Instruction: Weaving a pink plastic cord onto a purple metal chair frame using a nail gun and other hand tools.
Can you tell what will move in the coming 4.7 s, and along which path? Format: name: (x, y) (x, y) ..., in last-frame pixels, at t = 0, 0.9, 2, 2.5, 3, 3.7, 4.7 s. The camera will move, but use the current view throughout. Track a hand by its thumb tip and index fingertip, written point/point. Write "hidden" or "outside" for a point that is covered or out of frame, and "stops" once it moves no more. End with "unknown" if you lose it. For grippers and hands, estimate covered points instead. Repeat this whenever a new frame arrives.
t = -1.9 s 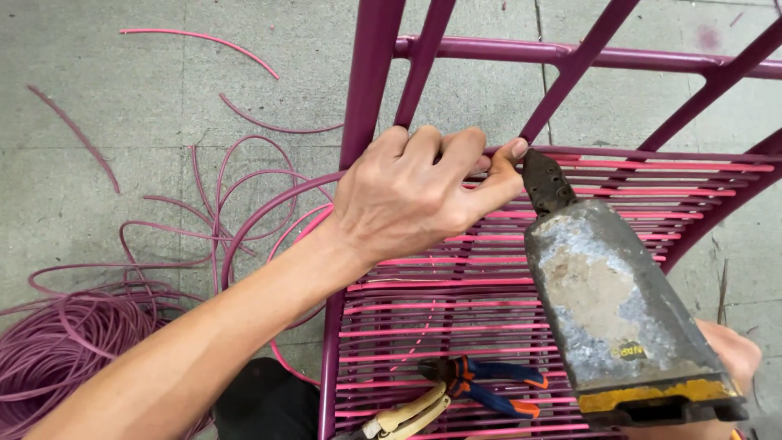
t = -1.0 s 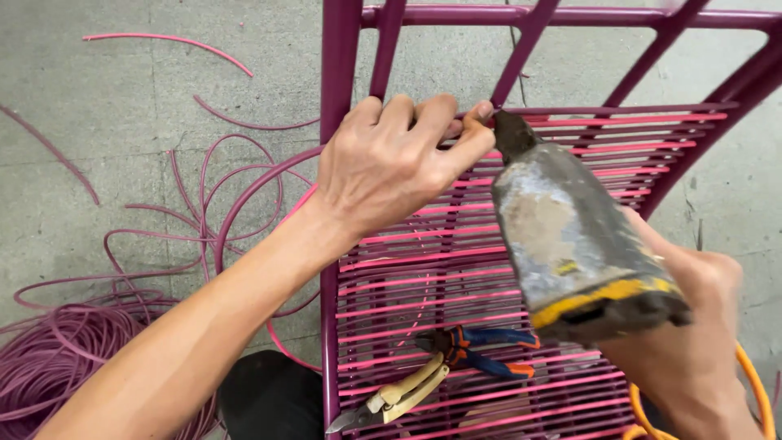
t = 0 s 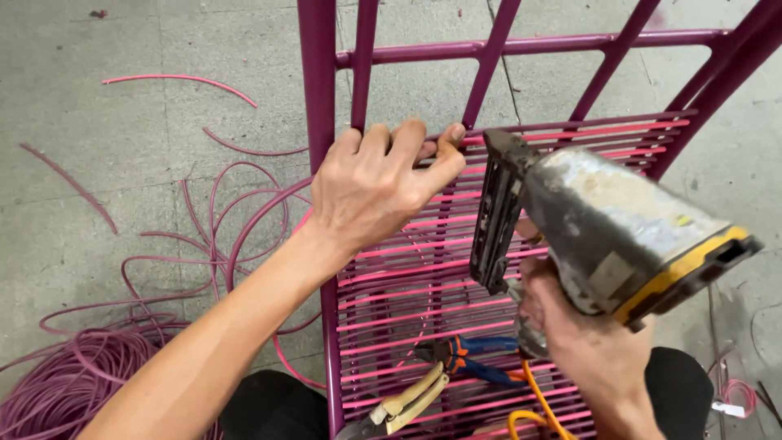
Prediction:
grey and yellow nail gun: (593, 232) (543, 377) outside outside outside outside (550, 390)
blue and orange cutting pliers: (468, 357) (468, 357) (440, 366) (456, 359) (500, 265) (488, 238) (389, 402)
pink plastic cord: (302, 221) (302, 224) (411, 274) (234, 338) (268, 273) (274, 269) (269, 249)
purple plastic cord: (269, 205) (267, 200) (289, 230) (288, 235) (299, 249) (302, 236) (297, 200)
left hand: (436, 136)/(441, 139) (429, 145)/(459, 128) (442, 157)/(485, 131) (444, 156)/(460, 149) (455, 158)/(461, 155) (451, 161)/(462, 159) (432, 160)/(466, 147)
right hand: (531, 274)/(530, 250) (584, 425)/(576, 346) (461, 387)/(455, 355) (460, 396)/(442, 338) (515, 261)/(476, 233) (474, 246)/(488, 218) outside/(510, 354)

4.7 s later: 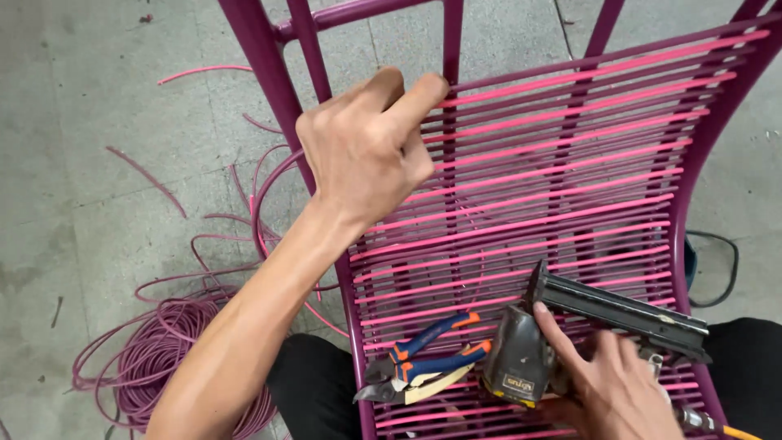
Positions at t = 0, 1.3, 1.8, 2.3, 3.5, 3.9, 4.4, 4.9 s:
grey and yellow nail gun: (574, 342) (527, 214) (530, 220) (530, 225) (603, 317) (583, 326) (567, 334) (567, 334)
pink plastic cord: (255, 220) (230, 193) (230, 197) (237, 206) (224, 234) (239, 274) (228, 273) (298, 280)
purple plastic cord: (275, 174) (265, 174) (264, 176) (266, 175) (269, 211) (286, 212) (388, 126) (361, 141)
left hand: (404, 117)/(430, 96) (401, 117)/(412, 90) (396, 107)/(410, 94) (399, 117)/(410, 99) (415, 118)/(405, 108) (459, 93)/(431, 93) (368, 136)/(353, 125) (329, 151)/(318, 148)
right hand: (541, 406)/(540, 310) (470, 258)/(465, 219) (466, 260)/(466, 223) (462, 257)/(460, 233) (561, 380)/(593, 298) (546, 376)/(568, 315) (434, 425)/(420, 403) (431, 148)/(413, 133)

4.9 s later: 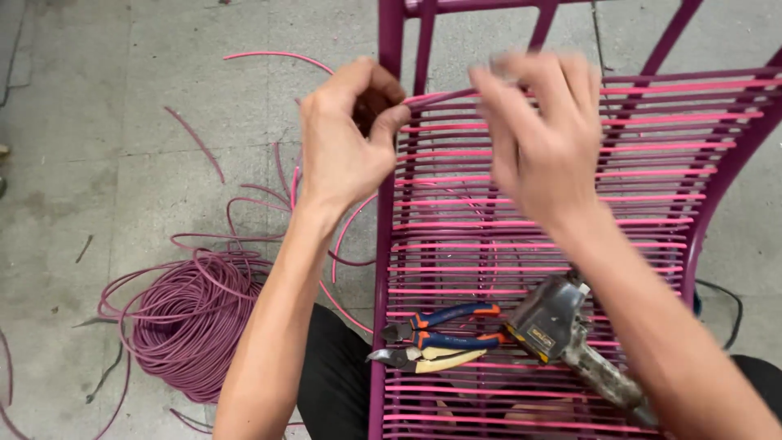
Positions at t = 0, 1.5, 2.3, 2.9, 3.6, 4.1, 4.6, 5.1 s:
pink plastic cord: (354, 214) (292, 106) (450, 123) (429, 71) (433, 76) (453, 78) (427, 77) (435, 77)
purple plastic cord: (434, 98) (405, 104) (417, 96) (401, 80) (406, 84) (436, 89) (415, 76) (394, 81)
left hand: (402, 107)/(396, 100) (279, 115)/(285, 109) (388, 122)/(378, 122) (376, 93)/(370, 85) (392, 91)/(387, 76) (414, 99)/(413, 90) (378, 97)/(402, 68) (384, 92)/(418, 63)
right hand: (492, 112)/(482, 93) (534, 44)/(505, 29) (535, 89)/(521, 102) (485, 74)/(495, 51) (501, 82)/(471, 57) (545, 55)/(538, 48) (478, 72)/(454, 68) (492, 93)/(464, 73)

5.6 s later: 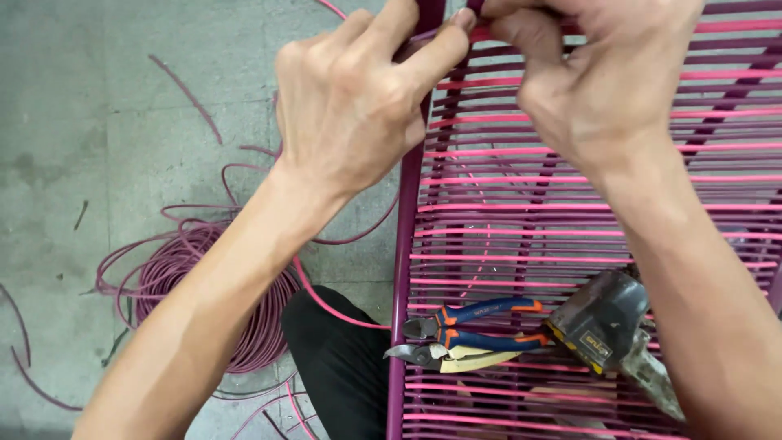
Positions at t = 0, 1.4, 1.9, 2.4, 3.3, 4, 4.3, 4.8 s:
grey and yellow nail gun: (613, 332) (613, 332) (644, 290) (656, 273) (600, 184) (615, 178) (616, 178) (595, 177)
pink plastic cord: (479, 33) (487, 32) (480, 39) (469, 37) (278, 132) (275, 133) (276, 132) (281, 134)
purple plastic cord: (428, 37) (462, 30) (453, 38) (438, 41) (271, 164) (282, 163) stops
left hand: (418, 74)/(464, 25) (446, 68)/(442, 59) (443, 56)/(440, 52) (434, 56)/(420, 60) (428, 72)/(414, 70) (430, 80)/(418, 69) (436, 74)/(417, 74) (432, 79)/(415, 74)
right hand: (547, 28)/(500, 14) (524, 21)/(523, 6) unknown

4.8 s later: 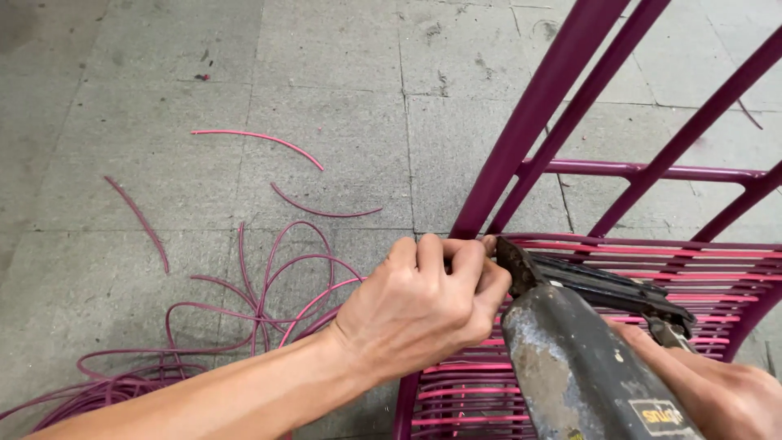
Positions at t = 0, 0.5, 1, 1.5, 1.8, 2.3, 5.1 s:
grey and yellow nail gun: (580, 348) (569, 360) outside outside (615, 436) (642, 400) hidden
pink plastic cord: (324, 296) (298, 438) (510, 246) (501, 247) (491, 233) (480, 235) (482, 252)
purple plastic cord: (318, 324) (323, 322) (474, 247) (470, 248) (484, 236) (480, 259) (332, 335)
left hand: (478, 270)/(462, 263) (475, 279)/(476, 258) (473, 262)/(472, 255) (459, 259)/(482, 236) (457, 247)/(459, 229) (479, 265)/(462, 222) (465, 263)/(447, 234)
right hand: (636, 404)/(618, 320) (610, 421)/(591, 309) outside/(654, 422) outside/(678, 424) outside/(629, 418) outside/(681, 418) unknown

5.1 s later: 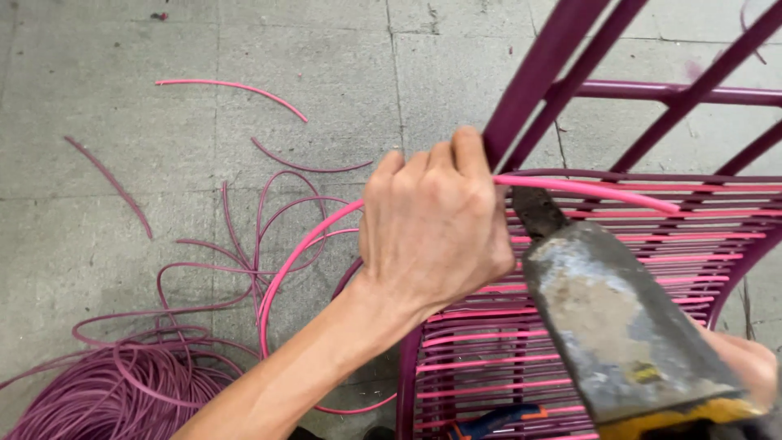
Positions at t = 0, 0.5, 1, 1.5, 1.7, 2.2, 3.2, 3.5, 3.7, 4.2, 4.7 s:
grey and yellow nail gun: hidden (604, 319) (736, 436) outside outside outside stops
blue and orange cutting pliers: (491, 423) (491, 423) (491, 423) (491, 423) (491, 423) (488, 419) (559, 294) (536, 294) (553, 278) (585, 291) (551, 288)
pink plastic cord: (501, 181) (501, 167) (505, 169) (498, 148) (493, 160) (513, 150) (505, 206) (465, 214) (482, 171) (529, 176) (531, 154)
purple plastic cord: (348, 275) (401, 346) (406, 386) (383, 338) (385, 319) (396, 349) (466, 361) (436, 386) (420, 368) (449, 393) (451, 369)
left hand: (483, 194)/(464, 164) (487, 194)/(474, 172) (520, 188)/(482, 165) (515, 163)/(483, 145) (511, 176)/(487, 148) (518, 161)/(493, 147) (504, 189)/(500, 194) (484, 201)/(476, 204) (484, 193)/(493, 184) (520, 187)/(520, 186) (542, 182)/(537, 169)

